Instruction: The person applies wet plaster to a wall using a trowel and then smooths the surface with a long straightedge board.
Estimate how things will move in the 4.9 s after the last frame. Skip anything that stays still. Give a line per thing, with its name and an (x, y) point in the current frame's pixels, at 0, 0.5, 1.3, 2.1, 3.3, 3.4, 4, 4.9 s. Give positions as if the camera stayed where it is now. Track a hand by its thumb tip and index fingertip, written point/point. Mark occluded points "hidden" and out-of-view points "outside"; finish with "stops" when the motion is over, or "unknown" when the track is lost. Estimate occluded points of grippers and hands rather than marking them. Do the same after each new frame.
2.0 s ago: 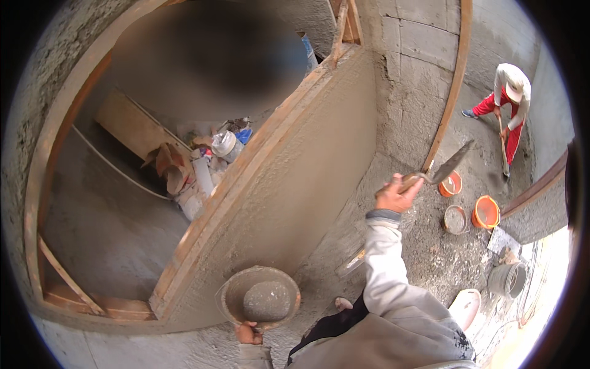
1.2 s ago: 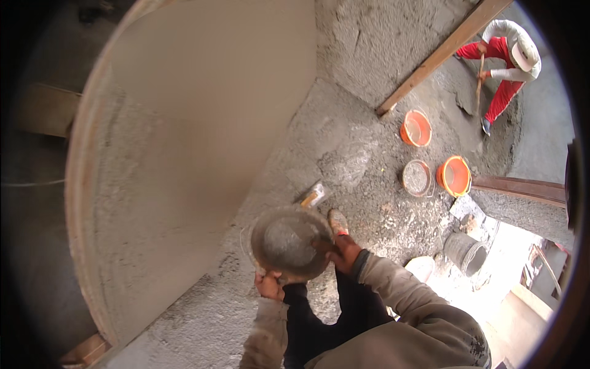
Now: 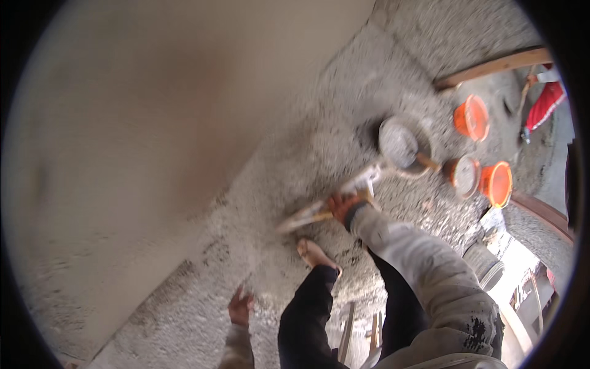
long plastering float with wooden handle: (330, 203) (543, 126) hidden hidden outside outside outside hidden
left hand: (243, 297)/(245, 289) (209, 308)/(207, 302) unknown
right hand: (335, 210)/(335, 202) (547, 225)/(551, 193) unknown

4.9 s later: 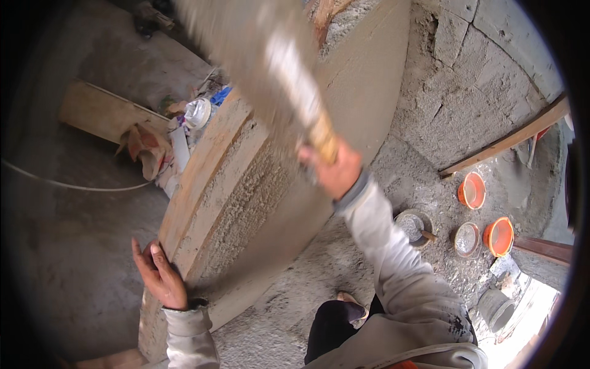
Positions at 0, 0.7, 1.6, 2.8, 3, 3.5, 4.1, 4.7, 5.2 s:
long plastering float with wooden handle: (286, 78) (206, 229) (197, 189) (173, 326) (185, 300) (191, 306) (196, 314) (180, 323) (128, 352)
left hand: (153, 249)/(137, 240) (164, 332)/(146, 317) outside outside outside outside outside outside outside/(227, 368)
right hand: (305, 154)/(319, 142) (264, 219)/(274, 209) (218, 247)/(227, 232) (196, 326)/(196, 318) (211, 306)/(210, 295) (215, 313)/(213, 302) (213, 315)/(213, 306) (196, 334)/(202, 324) (145, 362)/(147, 354)

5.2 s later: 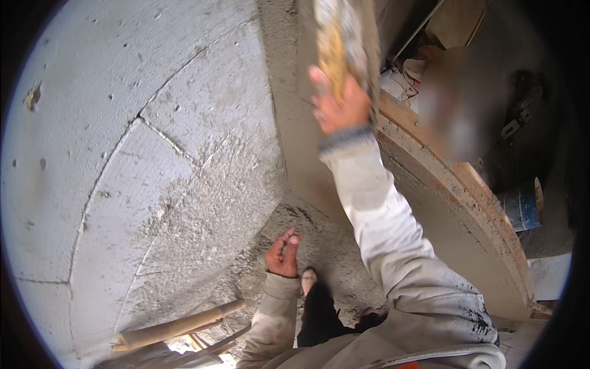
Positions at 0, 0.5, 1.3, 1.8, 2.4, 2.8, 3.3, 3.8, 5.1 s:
long plastering float with wooden handle: (341, 37) (300, 107) (350, 184) (371, 217) (358, 218) (354, 197) (354, 211) (367, 242) (453, 279)
left hand: (294, 241)/(293, 233) (229, 343)/(231, 342) (216, 329)/(220, 330) (254, 279)/(254, 276) (276, 232)/(275, 227) (265, 230)/(265, 226) (233, 250)/(231, 246) (221, 252)/(220, 248) (225, 227)/(224, 223)
right hand: (314, 76)/(324, 81) (296, 142)/(304, 136) (353, 204)/(365, 204) (375, 234)/(385, 233) (363, 236)/(373, 231) (353, 219)/(362, 211) (356, 233)/(364, 227) (366, 250)/(374, 247) (464, 289)/(462, 284)

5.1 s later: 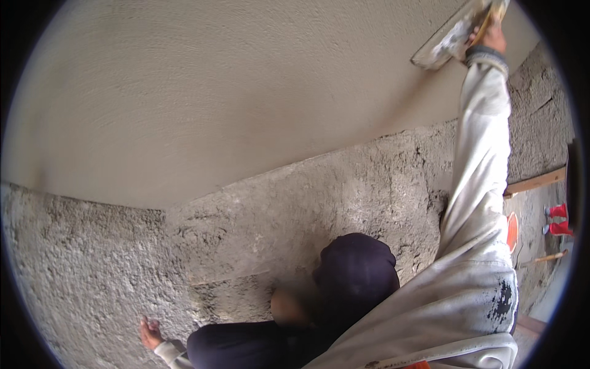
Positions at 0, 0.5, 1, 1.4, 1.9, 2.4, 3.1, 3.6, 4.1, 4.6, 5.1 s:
long plastering float with wooden handle: (461, 30) (282, 163) (345, 144) (402, 112) (302, 152) (254, 176) (458, 127) (359, 163) (361, 152) (300, 182) (318, 151)
left hand: (139, 321)/(141, 316) (137, 314)/(139, 310) (142, 327)/(142, 325) (139, 296)/(140, 292) (161, 311)/(160, 307) (158, 313)/(159, 308) (191, 269)/(191, 261) (189, 301)/(188, 294) (196, 306)/(197, 300) (200, 312)/(200, 306) (200, 317)/(202, 311)
right hand: (490, 17)/(478, 21) (280, 163)/(277, 163) (343, 144)/(340, 145) (417, 109)/(407, 110) (295, 152)/(298, 157) (248, 175)/(249, 181) (450, 141)/(450, 128) (386, 167)/(382, 158) (382, 159)/(379, 149) (321, 186)/(319, 174) (338, 164)/(337, 150)

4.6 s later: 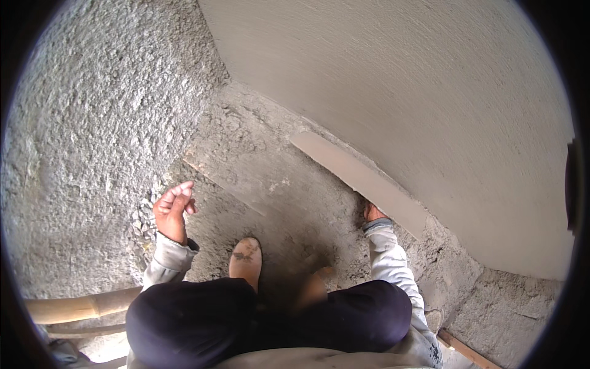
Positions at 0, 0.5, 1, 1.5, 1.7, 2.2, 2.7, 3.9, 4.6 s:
long plastering float with wooden handle: (361, 180) (405, 178) (348, 128) (336, 120) (358, 147) (375, 159) (379, 161) (362, 149) (390, 169)
left hand: (191, 188)/(196, 182) (184, 192)/(189, 188) (187, 189)/(192, 187) (171, 190)/(175, 189) (152, 191)/(156, 187) (158, 173)/(163, 169) (159, 167)/(164, 164) (169, 177)/(176, 174) (150, 184)/(159, 177)
right hand: (372, 200)/(379, 190) (408, 202)/(416, 193) (348, 145)/(359, 144) (341, 136)/(354, 134) (365, 161)/(376, 159) (374, 174)/(383, 170) (381, 177)/(391, 172) (365, 166)/(378, 165) (386, 182)/(395, 181)

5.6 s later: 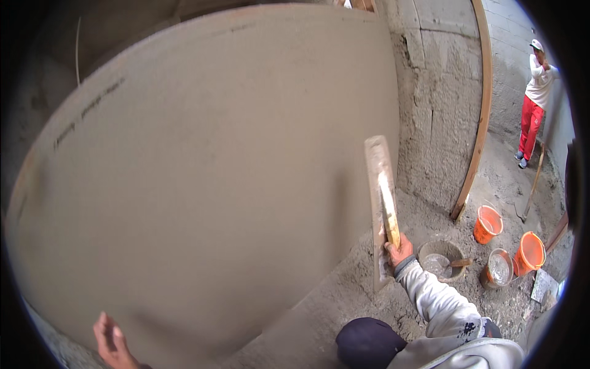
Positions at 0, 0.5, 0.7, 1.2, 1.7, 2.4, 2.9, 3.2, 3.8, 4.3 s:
long plastering float with wooden handle: (383, 208) (392, 137) (358, 99) (330, 59) (337, 52) (347, 54) (345, 62) (344, 61) (300, 66) (246, 64)
left hand: (113, 333)/(105, 318) (115, 22)/(119, 26) (180, 22)/(184, 25) (230, 29)/(233, 31) (233, 22)/(234, 29) (230, 28)/(235, 30) (233, 26)/(239, 27) (237, 23)/(242, 25) (249, 21)/(252, 22) (247, 20)/(248, 22)
right hand: (386, 242)/(389, 235) (405, 139)/(395, 136) (371, 108)/(361, 103) (330, 62)/(323, 68) (336, 52)/(331, 58) (356, 55)/(344, 62) (357, 58)/(347, 65) (356, 57)/(348, 63) (308, 58)/(310, 66) (243, 64)/(250, 73)

